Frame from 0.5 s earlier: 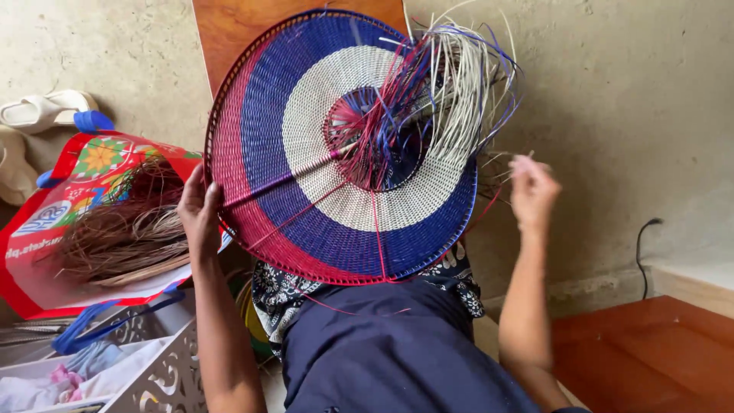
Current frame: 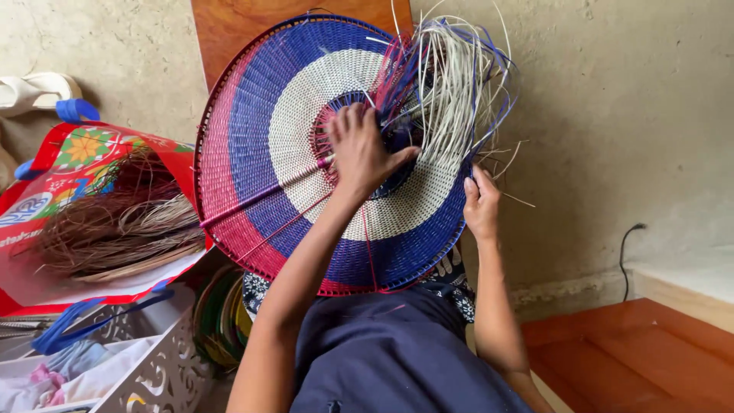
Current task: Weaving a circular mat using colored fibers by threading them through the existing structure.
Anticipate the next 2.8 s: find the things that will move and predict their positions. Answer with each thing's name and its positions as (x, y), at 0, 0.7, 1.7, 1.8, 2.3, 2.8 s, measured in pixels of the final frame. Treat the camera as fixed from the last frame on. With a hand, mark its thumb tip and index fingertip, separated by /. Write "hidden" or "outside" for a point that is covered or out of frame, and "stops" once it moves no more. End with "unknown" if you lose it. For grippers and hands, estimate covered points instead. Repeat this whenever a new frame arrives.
round red, blue and white woven mat with loose fiber ends: (336, 155) (334, 161) (329, 162) (328, 163) (322, 164) (318, 166)
left hand: (415, 153)/(377, 110) (312, 131)/(297, 119) (338, 159)/(333, 159) (336, 157)/(331, 149) (387, 203)/(364, 175) (373, 178)/(360, 176)
right hand: (466, 178)/(467, 162) (468, 174)/(475, 156) (458, 206)/(460, 192) stops

